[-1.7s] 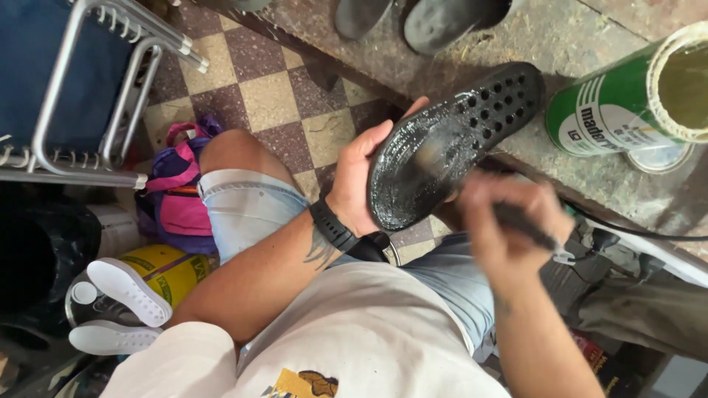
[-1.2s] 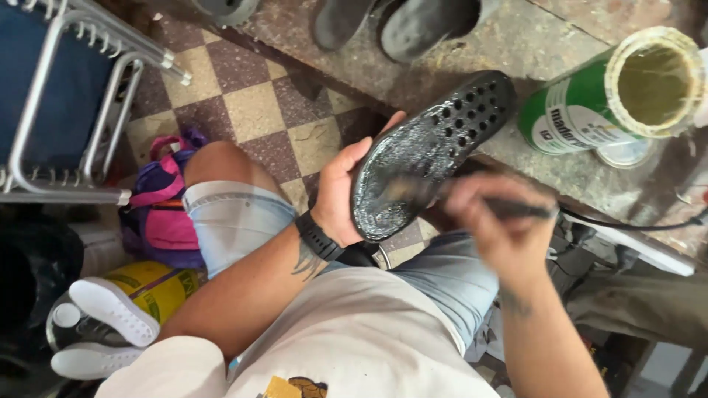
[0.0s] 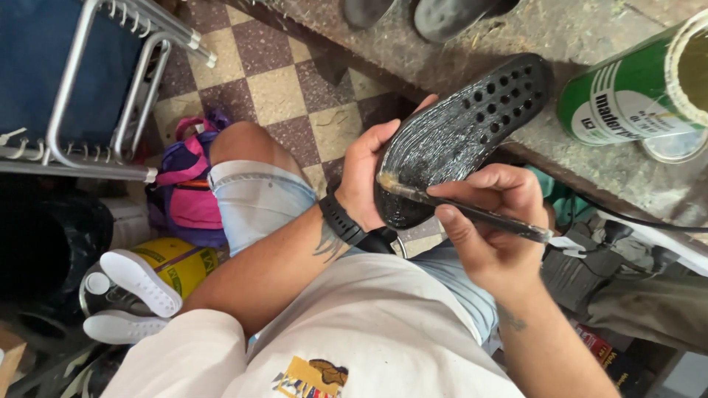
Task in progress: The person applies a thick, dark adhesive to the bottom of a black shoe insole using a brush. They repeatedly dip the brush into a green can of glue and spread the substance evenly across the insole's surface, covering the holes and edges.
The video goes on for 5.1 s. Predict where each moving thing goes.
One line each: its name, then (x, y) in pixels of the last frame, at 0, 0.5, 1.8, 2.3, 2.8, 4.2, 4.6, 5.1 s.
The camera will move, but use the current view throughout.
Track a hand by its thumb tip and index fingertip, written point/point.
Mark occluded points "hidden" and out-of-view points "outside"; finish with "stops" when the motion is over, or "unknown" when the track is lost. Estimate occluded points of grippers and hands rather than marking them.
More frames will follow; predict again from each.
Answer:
black perforated shoe sole: (459, 135) (458, 132) (447, 157) (461, 130) (451, 95) (455, 135) stops
black-handled glue brush: (465, 209) (481, 216) outside outside outside (540, 142) (528, 139) (536, 142)
left hand: (404, 122)/(436, 93) (401, 119)/(437, 97) (389, 171)/(442, 129) (426, 151)/(441, 109) (444, 146)/(413, 55) (405, 209)/(384, 133) stops
right hand: (439, 211)/(478, 181) (454, 228)/(467, 169) outside (703, 61)/outside outside (536, 128)/(537, 129) (519, 128)/(517, 129) (538, 129)/(534, 130)

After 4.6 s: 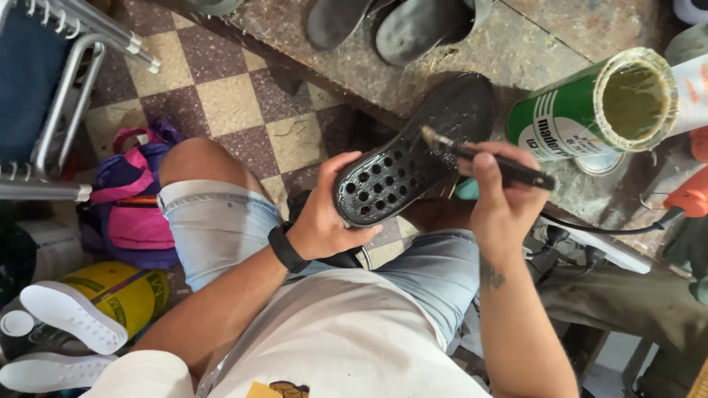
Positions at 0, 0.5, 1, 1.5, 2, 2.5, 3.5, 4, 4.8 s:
black perforated shoe sole: (420, 155) (422, 152) (425, 149) (428, 145) (429, 154) (429, 157) (399, 171) (468, 84) (513, 59)
black-handled glue brush: (489, 159) (496, 162) (435, 207) (436, 219) (518, 183) (501, 205) (557, 219) (560, 287) outside
left hand: (374, 224)/(352, 151) (375, 227)/(353, 149) (378, 226)/(358, 150) (384, 227)/(363, 152) (383, 228)/(362, 154) (389, 231)/(371, 163) (360, 251)/(334, 176) (434, 158)/(406, 83) (234, 1)/outside
right hand: (481, 149)/(478, 149) (498, 150)/(493, 150) (416, 198)/(421, 191) (416, 229)/(446, 185) (487, 178)/(506, 160) (471, 195)/(495, 196) (554, 212)/(557, 214) (566, 300)/(598, 303) outside

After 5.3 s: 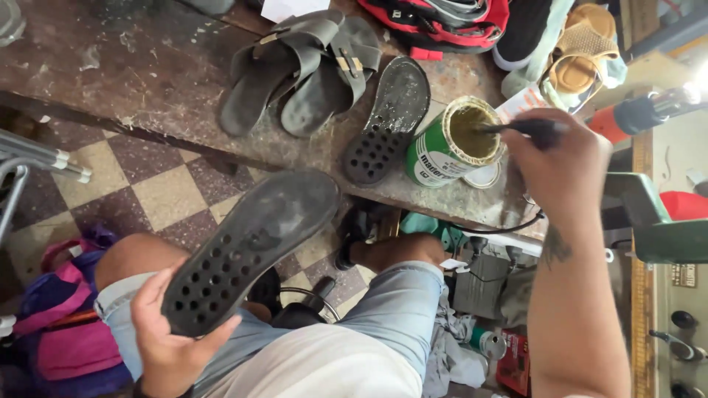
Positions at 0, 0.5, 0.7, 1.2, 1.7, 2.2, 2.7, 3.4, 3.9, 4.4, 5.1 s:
black perforated shoe sole: (250, 250) (266, 239) (271, 240) (274, 241) (268, 236) stops
black-handled glue brush: (518, 129) (510, 130) (520, 134) (536, 138) (517, 188) (316, 223) (322, 209) (368, 184) (329, 178) (298, 239) (342, 205)
left hand: (234, 322)/(166, 270) (251, 319)/(189, 259) (256, 318)/(214, 256) (265, 324)/(221, 255) (259, 320)/(220, 253) (257, 318)/(220, 251) (257, 323)/(222, 256) (259, 323)/(221, 258) (256, 317)/(220, 253) stops
right hand: (510, 135)/(517, 124) (513, 128)/(519, 125) (539, 145)/(540, 138) (574, 137)/(559, 139) (525, 166)/(533, 177) (302, 219)/(312, 214) (307, 209)/(319, 203) (358, 174)/(372, 176) (316, 171)/(325, 174) (282, 238)/(291, 232) (327, 204)/(332, 199)

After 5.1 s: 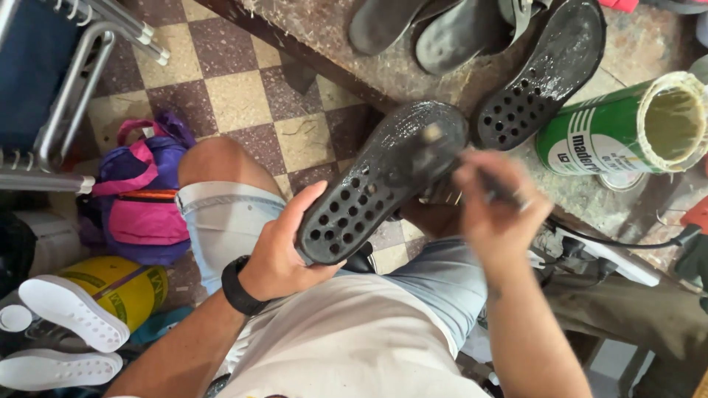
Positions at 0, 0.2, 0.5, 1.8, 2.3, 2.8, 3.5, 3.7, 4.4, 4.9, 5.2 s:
black perforated shoe sole: (382, 180) (381, 179) (375, 173) (383, 172) (396, 166) (397, 166) (398, 164) (399, 163) (399, 161) (402, 164) (395, 172)
black-handled glue brush: (478, 171) (437, 263) outside outside (570, 170) (473, 141) (457, 193) (434, 212) (427, 241) (486, 167) (476, 260)
left hand: (340, 259)/(320, 181) (342, 261)/(316, 180) (342, 252)/(310, 170) (356, 256)/(325, 174) (364, 254)/(334, 171) (363, 251)/(334, 165) (363, 251)/(335, 164) (364, 249)/(337, 164) (366, 251)/(339, 165) (368, 253)/(338, 167) (354, 266)/(335, 167)
right hand: (458, 166)/(468, 162) (429, 275)/(430, 257) outside outside (598, 174)/(603, 164) (472, 132)/(477, 135) (446, 192)/(455, 184) (419, 208)/(435, 199) (414, 234)/(415, 226) (469, 168)/(472, 166) (477, 262)/(473, 242)

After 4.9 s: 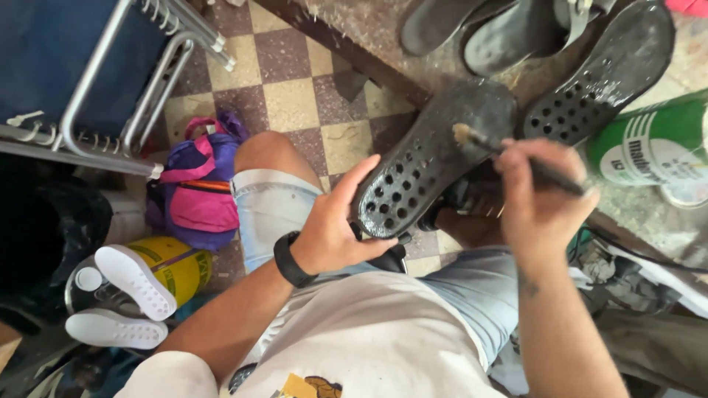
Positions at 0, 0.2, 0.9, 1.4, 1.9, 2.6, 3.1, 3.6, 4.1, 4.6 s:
black perforated shoe sole: (435, 157) (427, 164) (386, 135) (397, 120) (418, 159) (421, 172) stops
black-handled glue brush: (520, 161) (502, 250) outside outside outside (636, 172) (497, 176) (516, 144) (534, 126) (544, 99)
left hand: (396, 241)/(374, 156) (380, 250)/(371, 157) (411, 216)/(432, 116) (437, 185)/(446, 138) (335, 142)/(404, 123) (363, 166)/(402, 142) (367, 174)/(404, 146) (365, 171)/(404, 146) stops
right hand: (502, 161)/(505, 161) (502, 251)/(500, 233) outside outside outside outside (490, 177)/(497, 172) (515, 138)/(520, 136) (531, 110)/(538, 112) (536, 89)/(544, 94)

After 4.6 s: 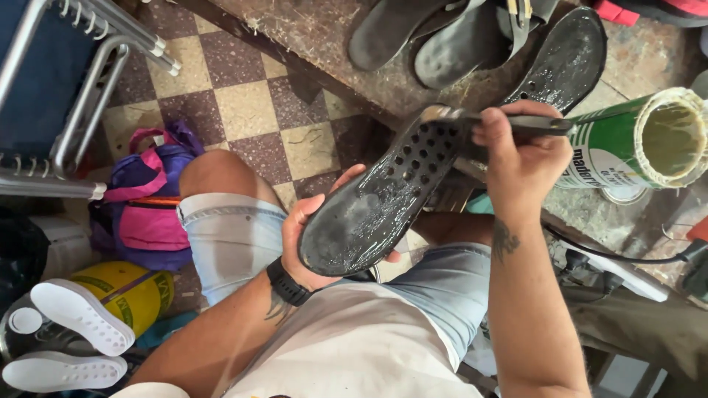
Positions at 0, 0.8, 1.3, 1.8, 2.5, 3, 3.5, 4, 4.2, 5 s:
black perforated shoe sole: (385, 193) (381, 194) (382, 195) (386, 191) (395, 199) (393, 198) (399, 187) (401, 184) stops
black-handled glue brush: (498, 119) (468, 179) (482, 175) outside outside outside (616, 167) (472, 188) (484, 194) (442, 222)
left hand: (320, 197)/(361, 168) (321, 198)/(360, 169) (320, 196)/(362, 169) (326, 192)/(374, 177) (338, 191)/(384, 189) (337, 189)/(386, 186) (342, 184)/(381, 160) (344, 186)/(381, 154) (346, 187)/(382, 157) (346, 179)/(383, 153)
right hand: (489, 110)/(498, 114) (451, 183)/(452, 173) (467, 174)/(469, 161) outside outside outside unknown

